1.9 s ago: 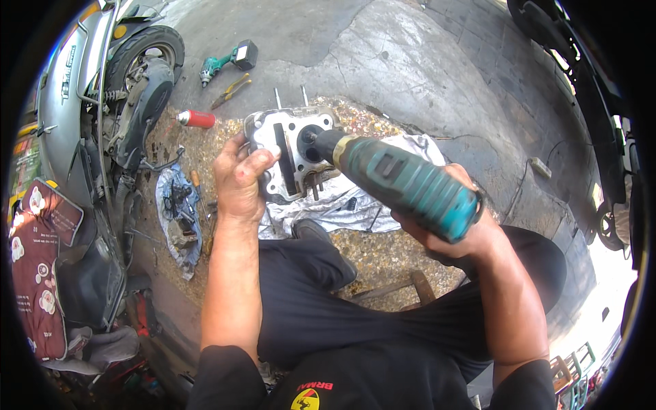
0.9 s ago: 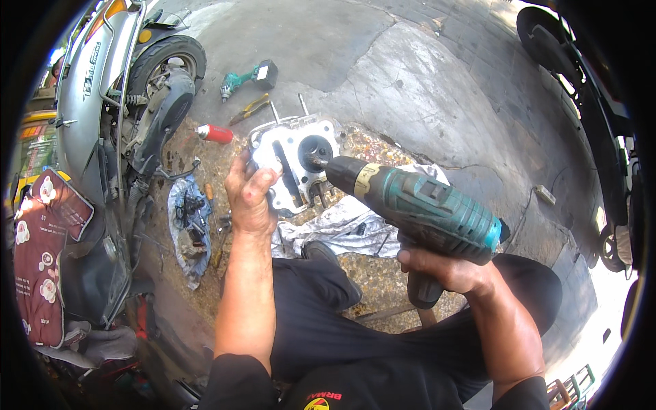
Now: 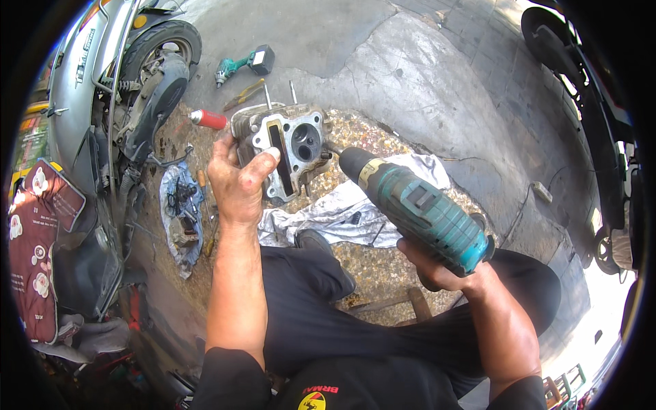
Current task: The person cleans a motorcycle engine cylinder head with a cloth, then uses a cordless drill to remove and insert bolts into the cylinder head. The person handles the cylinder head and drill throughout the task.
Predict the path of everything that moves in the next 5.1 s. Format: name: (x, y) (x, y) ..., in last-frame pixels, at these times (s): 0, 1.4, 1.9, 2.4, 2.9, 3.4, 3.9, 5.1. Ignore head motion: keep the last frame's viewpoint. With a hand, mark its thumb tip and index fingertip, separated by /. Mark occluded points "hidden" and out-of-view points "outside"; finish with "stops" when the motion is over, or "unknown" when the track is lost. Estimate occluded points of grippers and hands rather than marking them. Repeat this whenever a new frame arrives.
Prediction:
metal engine cylinder head: (282, 150) (367, 186) (368, 185) (367, 184) (365, 184) (360, 182) stops
left hand: (271, 155)/(250, 126) (367, 181)/(349, 170) (371, 183)/(349, 167) (372, 183)/(348, 167) (369, 181)/(349, 167) (355, 174)/(346, 166) stops
right hand: (403, 246)/(402, 237) (405, 226)/(409, 219) (405, 224)/(409, 218) (406, 224)/(409, 220) (406, 224)/(409, 221) (404, 223)/(405, 224) (403, 228)/(405, 227) (399, 224)/(400, 223)

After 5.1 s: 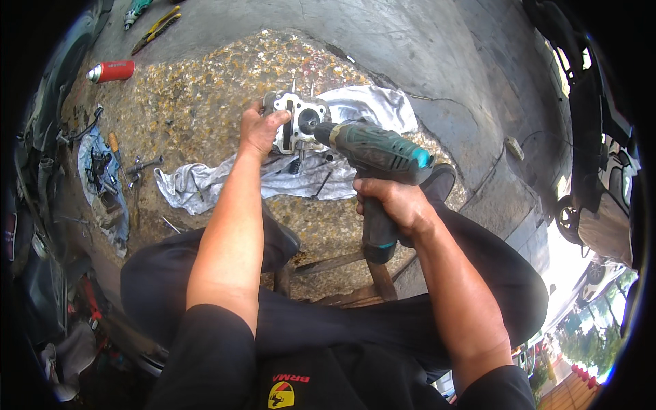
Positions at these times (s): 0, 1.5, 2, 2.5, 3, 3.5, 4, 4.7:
teal and black cordless drill: (379, 156) (374, 124) (383, 128) (390, 118) (384, 123) stops
left hand: (287, 111)/(279, 102) (293, 118)/(278, 104) stops
right hand: (354, 184)/(355, 181) (374, 158)/(369, 146) (383, 159)/(383, 160) (386, 148)/(388, 147) (375, 148)/(371, 135) (388, 158)/(378, 142) (390, 147)/(383, 133) (382, 162)/(376, 154)

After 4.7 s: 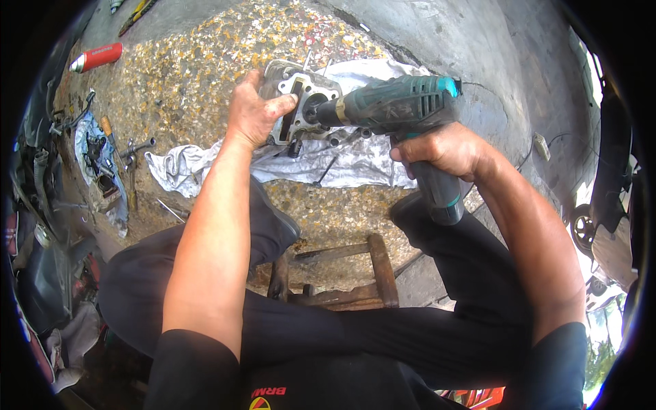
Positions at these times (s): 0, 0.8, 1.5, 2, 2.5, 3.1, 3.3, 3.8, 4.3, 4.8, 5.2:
metal engine cylinder head: (300, 102) (299, 103) (261, 73) (261, 76) (251, 80) (256, 76) (267, 75) (261, 79) (253, 95) (256, 92) (260, 79)
teal and black cordless drill: (398, 108) (381, 140) (386, 64) (362, 54) (366, 77) (325, 35) (342, 38) (410, 25) (361, 103) (349, 116) (342, 126)
left hand: (293, 95)/(274, 74) (291, 96)/(275, 75) (243, 66)/(232, 55) (256, 76)/(226, 63) (236, 79)/(219, 67) (261, 73)/(235, 55) (271, 75)/(242, 54) (239, 60)/(235, 59) (215, 81)/(229, 82) (219, 68)/(230, 71) (225, 54)/(236, 58)
right hand: (395, 157)/(389, 145) (387, 172)/(384, 152) (381, 123)/(368, 101) (358, 97)/(360, 97) (354, 109)/(358, 114) (351, 78)/(357, 74) (361, 84)/(357, 79) (399, 82)/(392, 69) (351, 148)/(351, 119) (341, 149)/(346, 132) (358, 146)/(362, 127)

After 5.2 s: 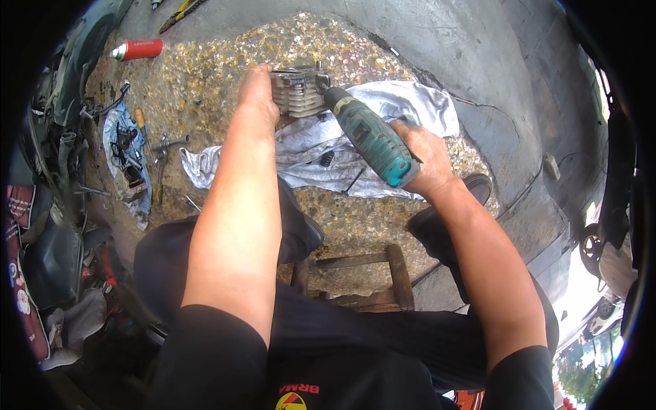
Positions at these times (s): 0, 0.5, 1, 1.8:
teal and black cordless drill: (373, 139) (397, 101) (404, 119) (400, 118)
right hand: (386, 158)/(390, 141) (385, 128)/(384, 112) (388, 143)/(391, 138) (380, 140)/(378, 145)

